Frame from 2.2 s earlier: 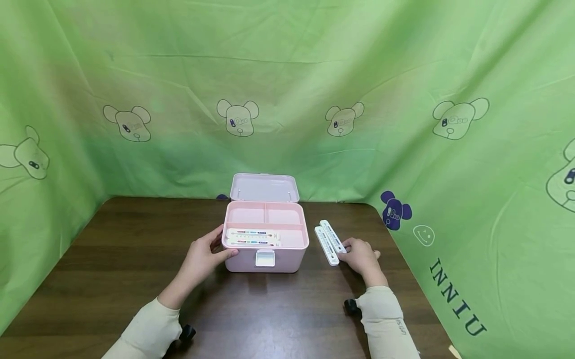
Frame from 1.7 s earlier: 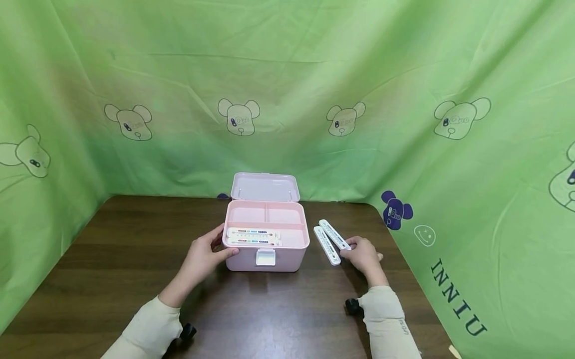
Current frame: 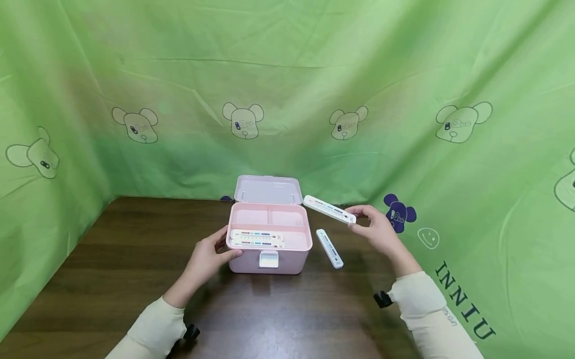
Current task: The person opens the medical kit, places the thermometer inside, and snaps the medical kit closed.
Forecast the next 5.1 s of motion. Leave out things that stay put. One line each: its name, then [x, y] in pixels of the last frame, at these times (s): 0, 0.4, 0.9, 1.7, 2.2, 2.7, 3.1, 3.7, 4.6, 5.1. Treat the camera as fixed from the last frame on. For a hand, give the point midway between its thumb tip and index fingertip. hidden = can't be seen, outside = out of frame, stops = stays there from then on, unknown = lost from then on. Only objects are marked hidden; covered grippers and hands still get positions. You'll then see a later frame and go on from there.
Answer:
thermometer in white case: [330, 209] [323, 214] [309, 227] [293, 238] [279, 240] [268, 240] [260, 241] [256, 243] stops
right hand: [363, 218] [357, 218] [344, 225] [326, 234] [313, 239] [302, 241] [295, 242] [291, 243] [324, 202] [346, 236]

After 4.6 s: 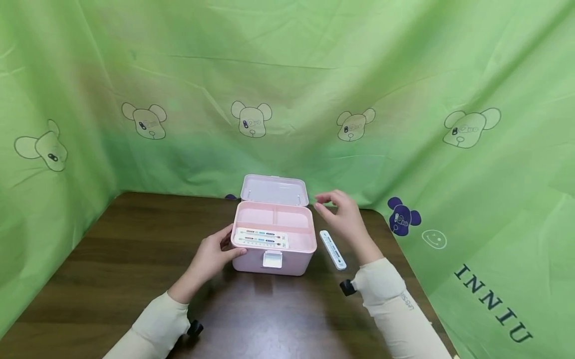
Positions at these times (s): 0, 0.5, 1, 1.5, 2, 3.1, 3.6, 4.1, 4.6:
thermometer in white case: [333, 250] [333, 250] [333, 249] [334, 249] [333, 249] [341, 224] [336, 225] [321, 226] [308, 230]
right hand: [331, 202] [351, 238] [356, 254] [352, 258] [353, 261] [368, 234] [364, 230] [350, 229] [337, 230]

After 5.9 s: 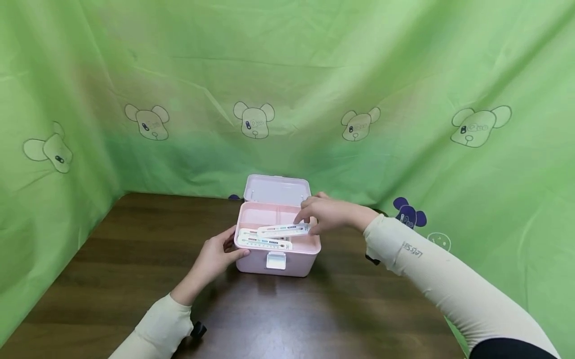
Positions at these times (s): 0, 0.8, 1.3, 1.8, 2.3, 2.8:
thermometer in white case: [284, 230] [267, 232] stops
left hand: [259, 237] [260, 236] [260, 236] [257, 234] [251, 222] [251, 204]
right hand: [318, 230] [302, 235] [300, 236] [305, 234] [314, 227] [325, 214]

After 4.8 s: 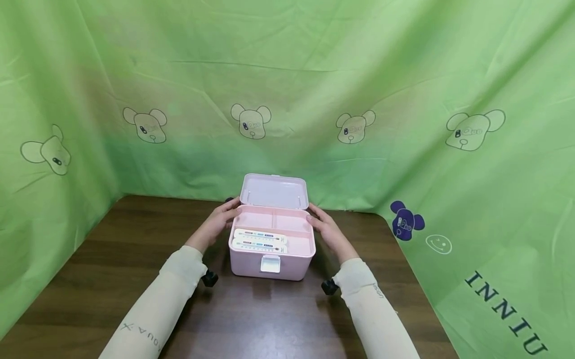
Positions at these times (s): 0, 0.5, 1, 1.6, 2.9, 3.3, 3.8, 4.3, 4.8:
left hand: [257, 202] [256, 201] [256, 201] [256, 200] [255, 198] [251, 189] [252, 185] stops
right hand: [323, 209] [323, 209] [323, 207] [324, 206] [328, 203] [335, 196] stops

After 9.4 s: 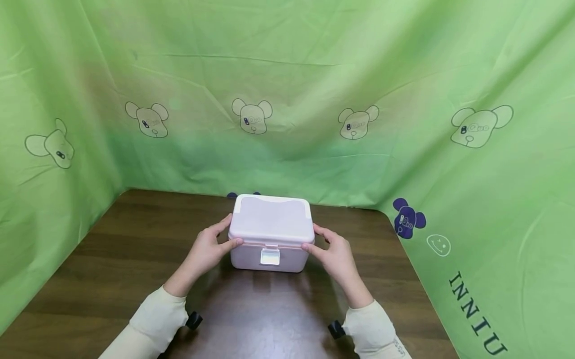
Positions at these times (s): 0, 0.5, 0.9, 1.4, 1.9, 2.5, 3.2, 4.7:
right hand: [322, 235] [322, 234] [321, 233] [321, 230] [321, 231] [322, 230] [298, 240] [282, 246]

